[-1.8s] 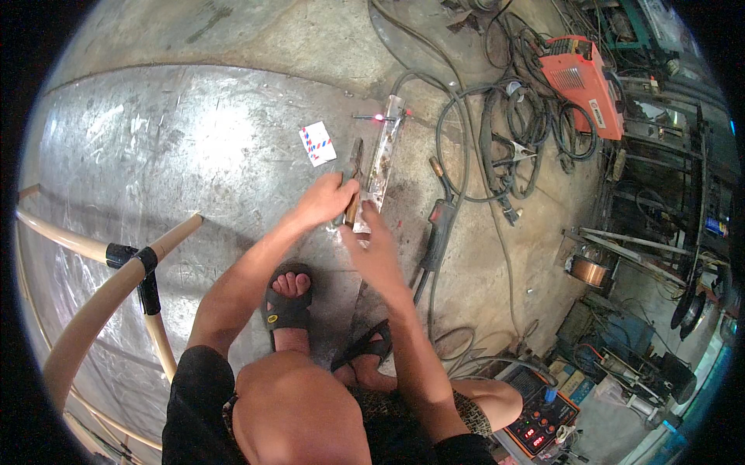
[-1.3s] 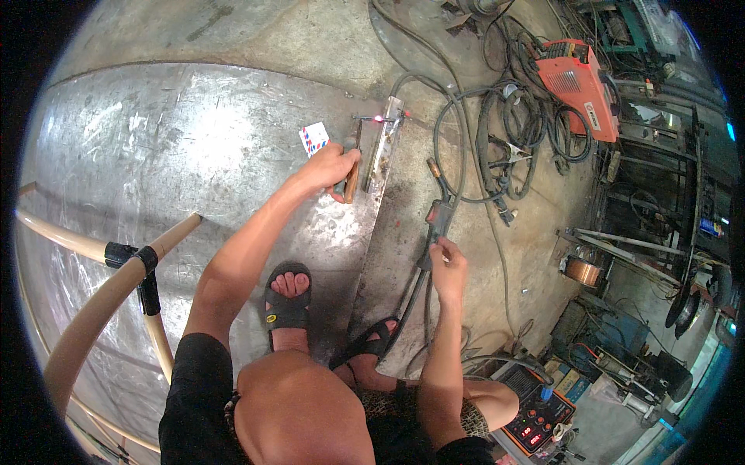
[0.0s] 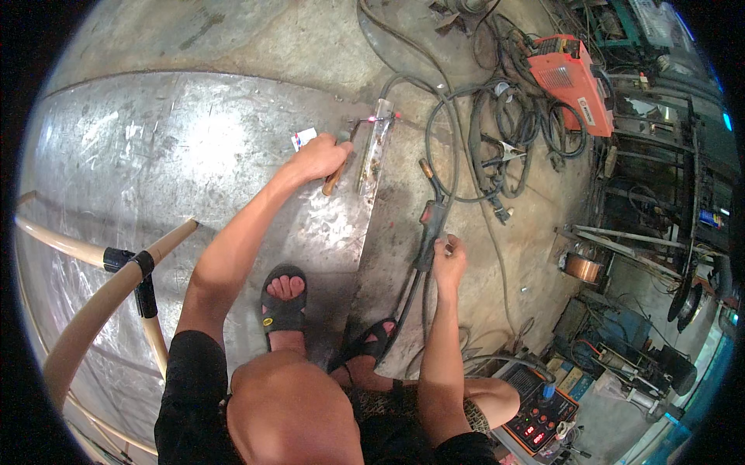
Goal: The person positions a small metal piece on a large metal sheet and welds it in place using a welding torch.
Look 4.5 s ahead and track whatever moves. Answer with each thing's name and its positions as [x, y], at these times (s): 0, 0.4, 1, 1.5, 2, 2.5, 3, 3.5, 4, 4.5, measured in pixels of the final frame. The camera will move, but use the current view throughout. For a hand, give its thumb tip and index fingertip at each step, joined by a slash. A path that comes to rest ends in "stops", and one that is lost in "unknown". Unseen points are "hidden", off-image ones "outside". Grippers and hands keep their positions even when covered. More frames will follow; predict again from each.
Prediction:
pliers with brown handles: [342, 158] [335, 172] [336, 170] [337, 174] stops
black welding torch: [432, 221] [435, 221] [431, 219] [402, 200] [382, 186] [380, 186] stops
small thin metal rod: [370, 119] [362, 132] [360, 131] [361, 131] [358, 131] [357, 131] hidden hidden hidden hidden
left hand: [346, 145]/[329, 163] [339, 157]/[321, 173] [335, 152]/[336, 180] stops
right hand: [439, 240]/[450, 235] [427, 237]/[437, 235] [416, 227]/[422, 218] [388, 201]/[397, 206] [369, 186]/[387, 198] stops

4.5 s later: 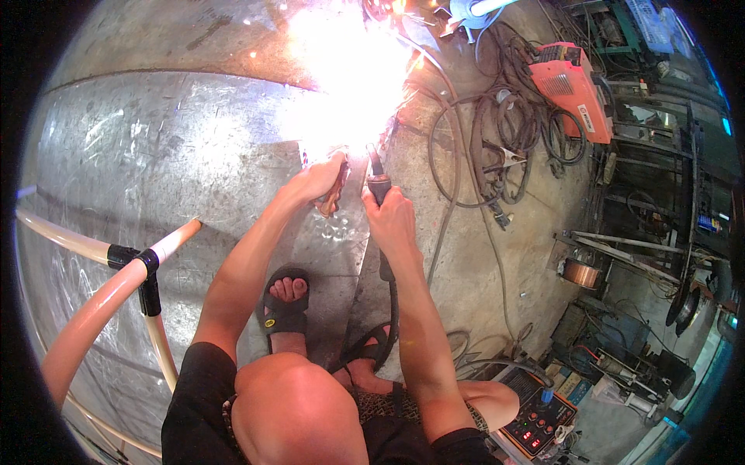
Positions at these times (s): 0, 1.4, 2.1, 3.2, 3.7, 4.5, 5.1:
pliers with brown handles: [339, 180] [336, 175] [333, 175] [336, 173] [336, 174] [347, 165] [352, 163]
black welding torch: [380, 189] [383, 190] [382, 190] [414, 200] [435, 209] [429, 209] [428, 208]
small thin metal rod: hidden [363, 129] hidden [366, 135] [365, 133] [372, 133] [394, 116]
left hand: [342, 154]/[339, 186] [341, 145]/[341, 177] [338, 143]/[339, 178] [349, 147]/[344, 175] [340, 150]/[342, 178] [348, 171]/[342, 190] [359, 186]/[345, 156]
right hand: [367, 190]/[384, 202] [371, 194]/[387, 203] [370, 196]/[386, 203] [401, 196]/[405, 195] [430, 206]/[427, 213] [406, 259]/[428, 248] [404, 261]/[429, 248]

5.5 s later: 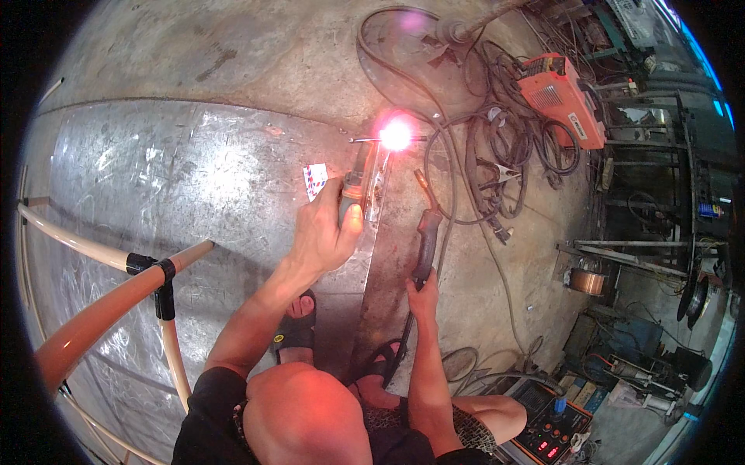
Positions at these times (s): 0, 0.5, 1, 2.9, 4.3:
pliers with brown handles: [354, 186] [353, 190] [342, 201] [343, 231] [385, 208]
small thin metal rod: [387, 139] [385, 140] [360, 172] stops
white card with red and blue marks: [315, 179] [315, 179] [315, 179] [315, 179] [340, 175]
left hand: [362, 206]/[348, 181] [357, 201]/[349, 197] [345, 196]/[334, 228] [345, 232]/[327, 247] [342, 178]/[335, 178]
right hand: [409, 280]/[432, 266] [408, 280]/[434, 266] [408, 280]/[430, 266] [339, 258]/[337, 256] [384, 225]/[376, 229]

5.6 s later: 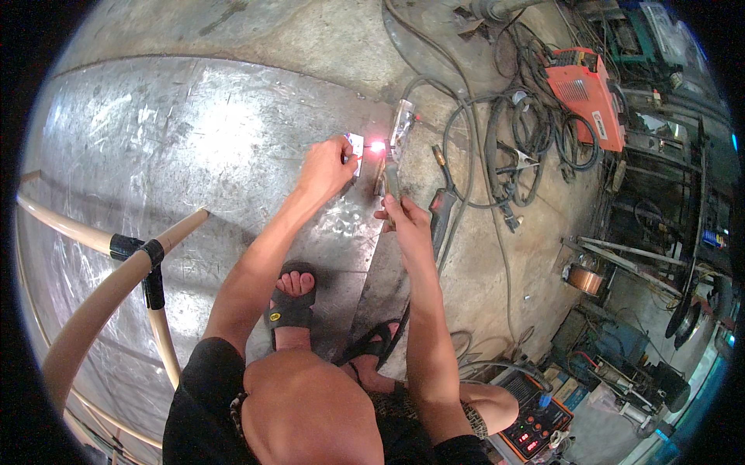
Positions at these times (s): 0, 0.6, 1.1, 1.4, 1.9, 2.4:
pliers with brown handles: [391, 186] [393, 195] [359, 209] [358, 206] [360, 207] [363, 195]
white card with red and blue marks: [353, 152] [327, 166] [310, 171] [311, 183] stops
left hand: [352, 158]/[345, 156] [329, 171]/[317, 171] [313, 176]/[304, 174] [311, 186]/[303, 183] [305, 195]/[301, 180] [336, 262]/[333, 256]
right hand: [389, 197]/[382, 203] [398, 201]/[386, 201] [352, 231]/[352, 239] [345, 218]/[346, 234] [345, 223]/[344, 235] [347, 204]/[345, 216]

